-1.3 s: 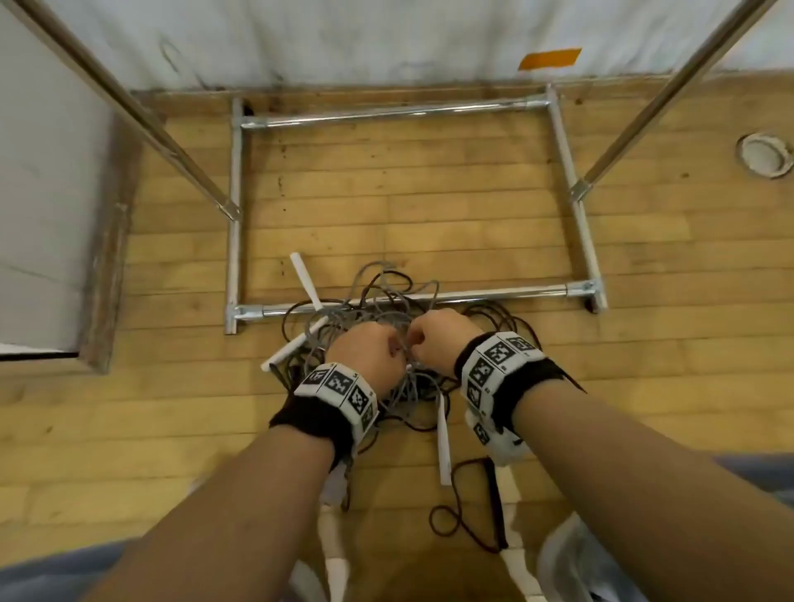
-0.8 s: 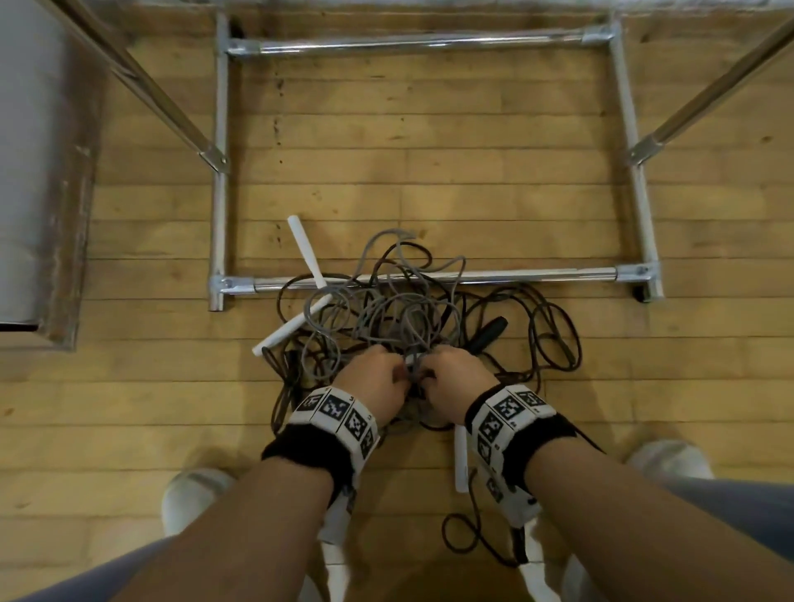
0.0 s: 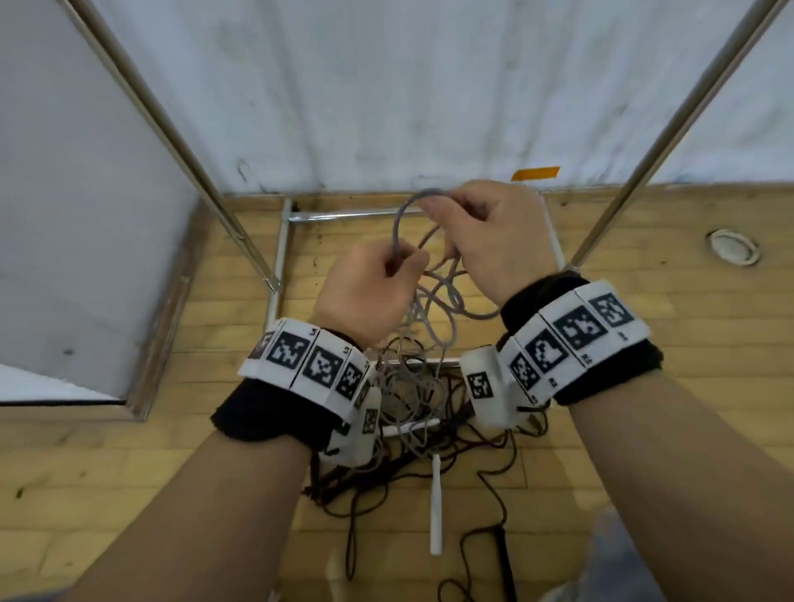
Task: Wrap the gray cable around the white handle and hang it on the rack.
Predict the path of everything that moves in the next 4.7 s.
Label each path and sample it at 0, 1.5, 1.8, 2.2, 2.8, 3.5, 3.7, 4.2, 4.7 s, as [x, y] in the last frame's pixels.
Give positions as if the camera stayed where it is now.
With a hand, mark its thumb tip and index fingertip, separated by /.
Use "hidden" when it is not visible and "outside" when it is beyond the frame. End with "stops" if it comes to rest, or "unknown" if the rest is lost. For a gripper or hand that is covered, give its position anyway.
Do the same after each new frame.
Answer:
gray jump rope with white handles: [428, 279] [427, 200] [410, 243] [407, 244] [413, 258] [464, 262] [466, 248] [465, 221] [451, 236]
left hand: [424, 247]/[427, 269] [441, 102]/[469, 139] [350, 87]/[381, 118] [300, 85]/[324, 94] [263, 61]/[305, 73] [506, 240]/[485, 257] [482, 251]/[452, 288] [469, 222]/[459, 231] [423, 263]/[393, 304]
right hand: [425, 190]/[437, 229] [481, 23]/outside [433, 266]/[434, 277] [428, 247]/[431, 267] [409, 283]/[425, 322] [467, 165]/[464, 202] [484, 137]/[472, 181] [545, 88]/[530, 135] [612, 83]/[585, 114]

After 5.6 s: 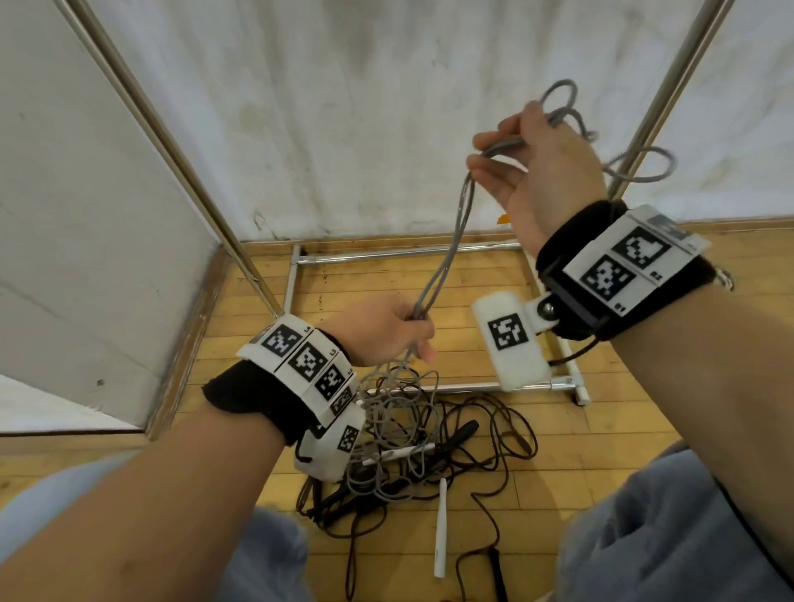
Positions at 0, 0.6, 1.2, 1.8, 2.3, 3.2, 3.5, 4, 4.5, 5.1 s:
gray jump rope with white handles: [434, 285] [380, 305] [370, 280] [366, 297] [391, 288] [423, 303] [448, 290] [450, 298] [426, 309] [367, 316]
left hand: [436, 322]/[434, 347] [368, 213]/[383, 235] [340, 191]/[353, 205] [270, 177]/[274, 180] [229, 192]/[238, 188] [444, 315]/[452, 317] [471, 348]/[470, 323] [461, 343]/[455, 366] [399, 238]/[410, 264] [334, 186]/[360, 240]
right hand: [532, 105]/[503, 129] [376, 284]/[376, 286] [355, 317]/[363, 266] [378, 323]/[403, 356] [416, 301]/[418, 325] [427, 218]/[418, 226] [470, 180]/[460, 177] [493, 160]/[479, 161] [435, 193]/[413, 249] [412, 266]/[413, 296]

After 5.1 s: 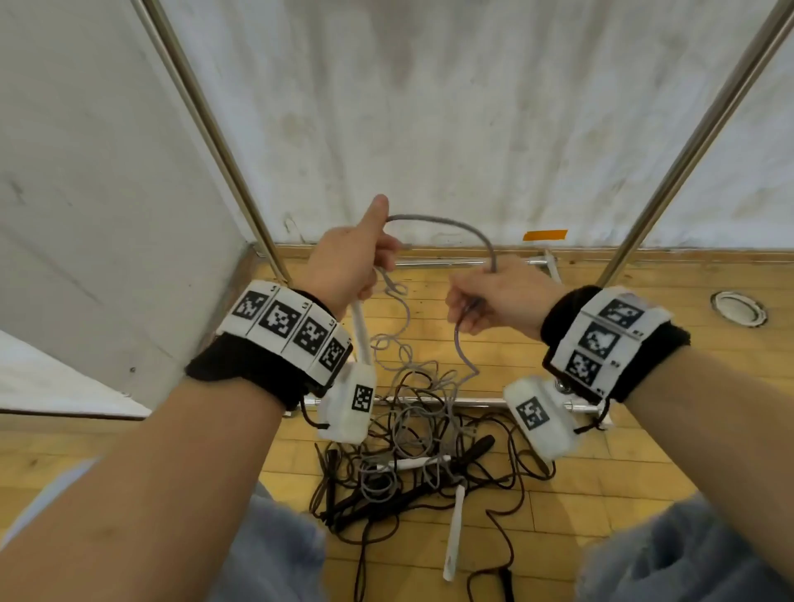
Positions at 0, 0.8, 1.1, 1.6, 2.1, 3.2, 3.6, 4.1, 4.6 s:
gray jump rope with white handles: [403, 323] [454, 334] [422, 328] [417, 331] [410, 324] [430, 297] [447, 322] [425, 314] [434, 314]
left hand: [382, 195]/[401, 249] [453, 271]/[458, 306] [413, 221]/[430, 252] [399, 200]/[416, 232] [384, 184]/[397, 236] [457, 276]/[442, 247] [461, 299]/[446, 324] [428, 269]/[439, 280] [435, 301]/[436, 313]
right hand: [450, 277]/[450, 306] [498, 235]/[495, 238] [426, 339]/[420, 303] [419, 305]/[418, 334] [446, 296]/[449, 320] [480, 212]/[481, 241] [530, 176]/[516, 198] [496, 217]/[535, 205] [456, 258]/[456, 268]

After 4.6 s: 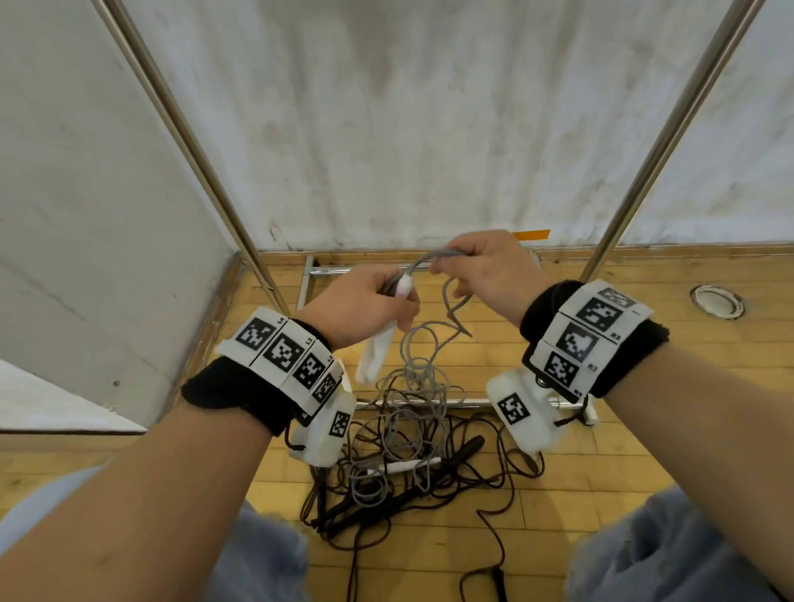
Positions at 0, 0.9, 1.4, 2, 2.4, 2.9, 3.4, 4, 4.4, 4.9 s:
gray jump rope with white handles: [412, 317] [416, 266] [427, 249] [386, 215] [360, 211] [251, 170] [315, 223] [442, 291] [448, 259] [369, 207]
left hand: [413, 305]/[414, 316] [395, 292]/[387, 305] [414, 274]/[408, 282] [383, 215]/[386, 224] [365, 213]/[372, 223] [274, 170]/[285, 182] [313, 234]/[288, 247] [411, 320]/[415, 309] [423, 303]/[423, 291] [370, 232]/[358, 227]
right hand: [432, 261]/[432, 271] [452, 205]/[464, 252] [487, 176]/[480, 220] [416, 265]/[417, 282] [386, 291]/[379, 306] [342, 317]/[366, 352] [399, 239]/[425, 273] [442, 222]/[476, 240] [477, 230]/[498, 257] [385, 276]/[402, 328]

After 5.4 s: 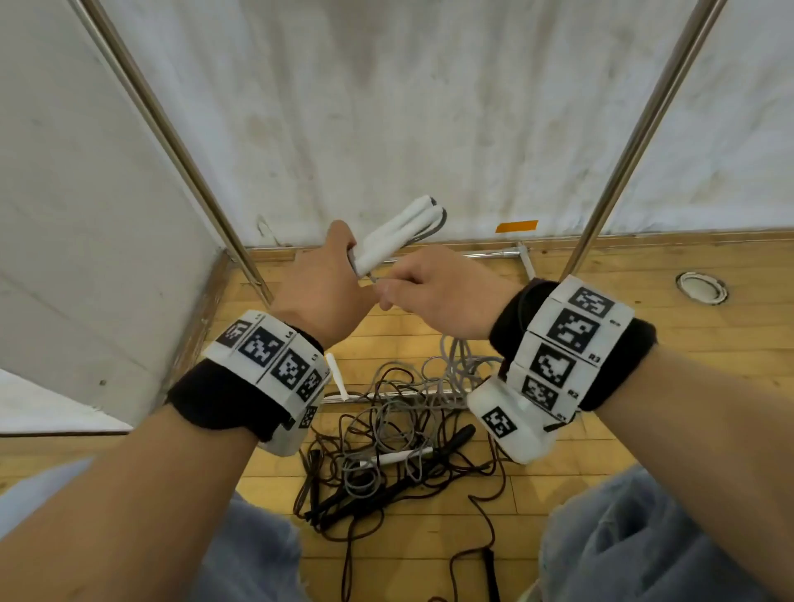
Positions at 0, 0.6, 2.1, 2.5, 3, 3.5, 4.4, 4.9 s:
gray jump rope with white handles: [385, 242] [395, 266] [350, 196] [375, 250] [377, 257] [396, 276] [345, 201] [323, 186]
left hand: [380, 282]/[351, 251] [364, 287]/[360, 274] [335, 227]/[321, 210] [370, 273]/[336, 255] [357, 277]/[342, 268] [375, 299]/[376, 296] [341, 212]/[323, 213] [316, 193]/[295, 189]
right hand: [374, 280]/[385, 313] [406, 232]/[411, 264] [393, 271]/[387, 294] [367, 276]/[404, 299] [388, 254]/[412, 285] [413, 231]/[459, 247] [377, 252]/[375, 290] [380, 284]/[402, 303]

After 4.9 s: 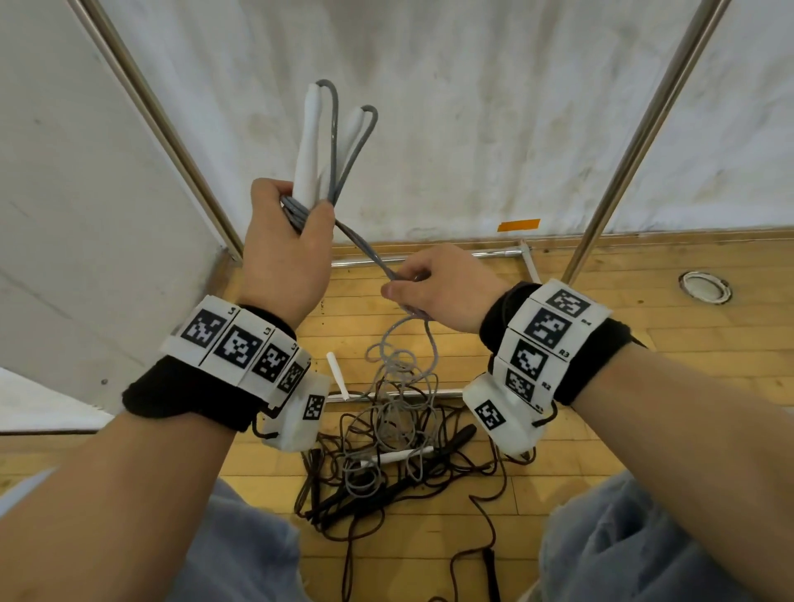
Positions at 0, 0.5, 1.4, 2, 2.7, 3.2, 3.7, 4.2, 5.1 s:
gray jump rope with white handles: [323, 186] [338, 197] [363, 248] [383, 295] [413, 295] [368, 211] [320, 199] [333, 242] [423, 291]
left hand: [316, 193]/[295, 189] [329, 207]/[319, 213] [343, 266]/[336, 245] [381, 309]/[346, 309] [404, 315]/[385, 322] [358, 222]/[353, 222] [316, 191]/[337, 212] [320, 256]/[306, 238] [407, 310]/[403, 312]
right hand: [381, 284]/[402, 304] [394, 292]/[414, 237] [374, 284]/[408, 303] [397, 253]/[420, 283] [419, 231]/[482, 243] [392, 239]/[398, 286] [362, 281]/[385, 310] [396, 269]/[410, 285] [421, 219]/[487, 238]

